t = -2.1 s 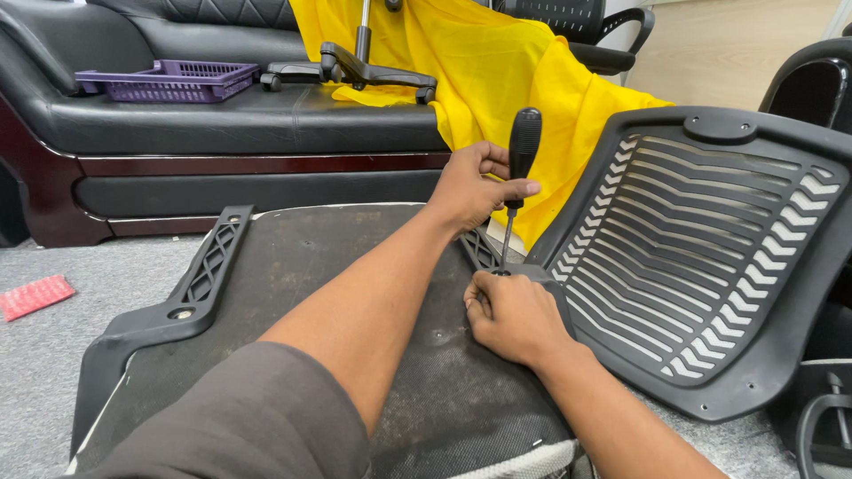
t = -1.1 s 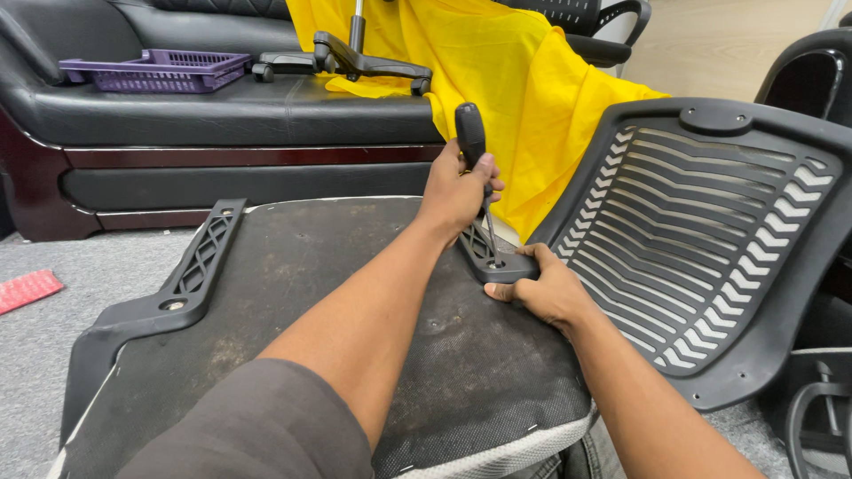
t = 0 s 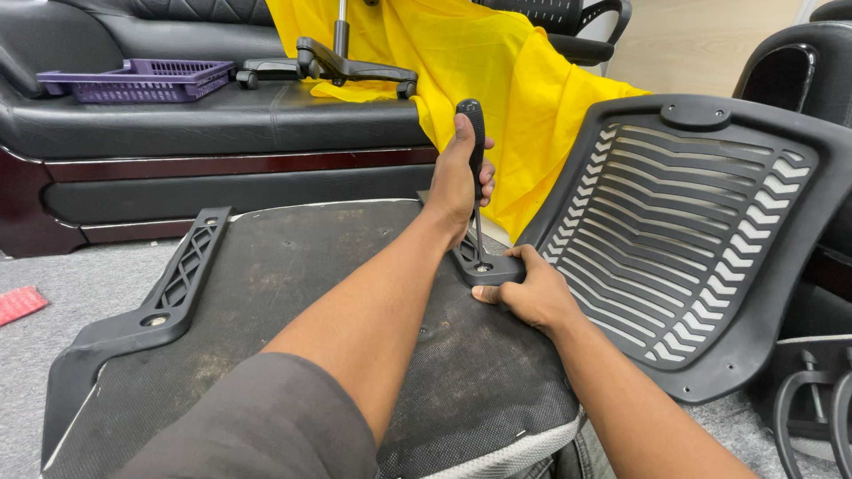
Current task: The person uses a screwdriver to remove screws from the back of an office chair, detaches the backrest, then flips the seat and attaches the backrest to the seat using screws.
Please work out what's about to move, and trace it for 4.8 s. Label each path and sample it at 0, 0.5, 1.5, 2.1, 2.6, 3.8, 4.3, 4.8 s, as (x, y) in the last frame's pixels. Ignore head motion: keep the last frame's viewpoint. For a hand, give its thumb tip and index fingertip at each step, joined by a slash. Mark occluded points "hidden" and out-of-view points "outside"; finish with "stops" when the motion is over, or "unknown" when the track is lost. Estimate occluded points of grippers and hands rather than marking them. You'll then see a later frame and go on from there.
black-handled screwdriver: (474, 173) (477, 173) (488, 175) (491, 176) (486, 176) (501, 178) stops
left hand: (458, 115)/(490, 148) (463, 115)/(492, 148) (480, 125)/(504, 141) (493, 129)/(504, 97) (513, 141)/(480, 107) (522, 156)/(517, 106) (525, 158)/(525, 101) (525, 154)/(531, 92)

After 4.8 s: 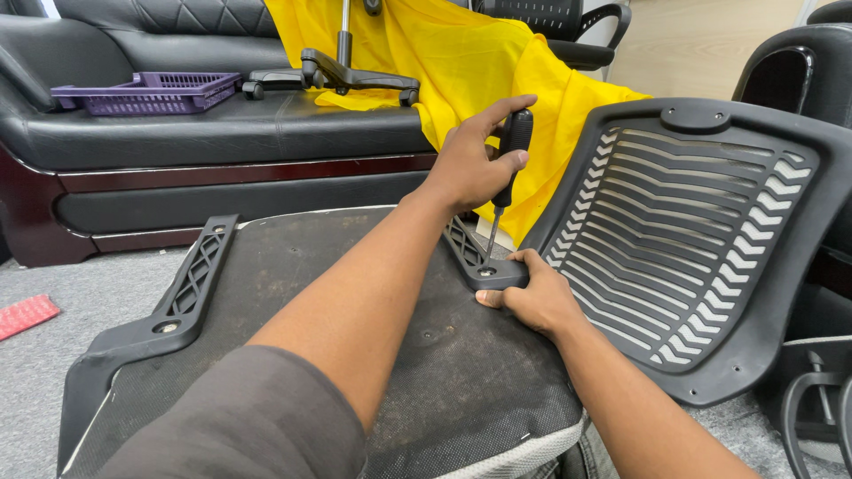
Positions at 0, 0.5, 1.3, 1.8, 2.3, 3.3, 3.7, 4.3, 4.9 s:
left hand: (527, 157)/(532, 97) (519, 155)/(521, 99) (517, 175)/(508, 105) (519, 181)/(527, 106) (535, 193)/(519, 100) (517, 169)/(498, 109) (513, 161)/(509, 100) (507, 175)/(517, 103) (486, 177)/(505, 98)

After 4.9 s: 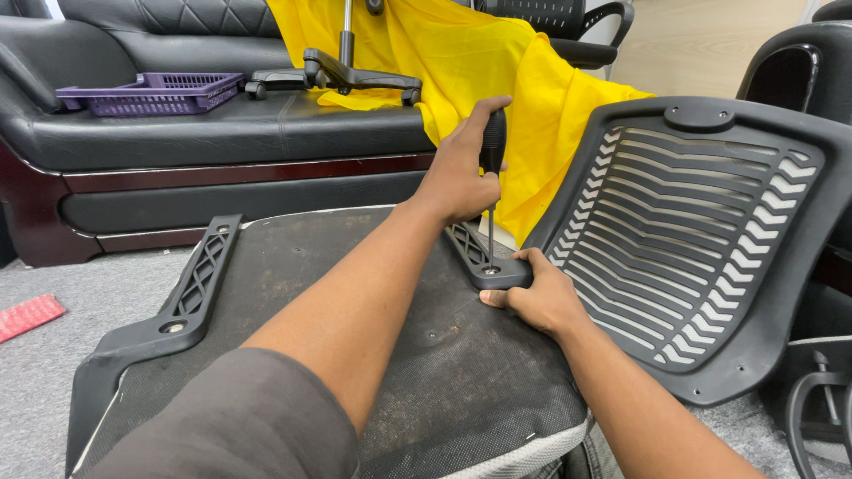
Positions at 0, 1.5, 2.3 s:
left hand: (489, 176)/(508, 97) (527, 183)/(520, 99) (516, 176)/(513, 93)

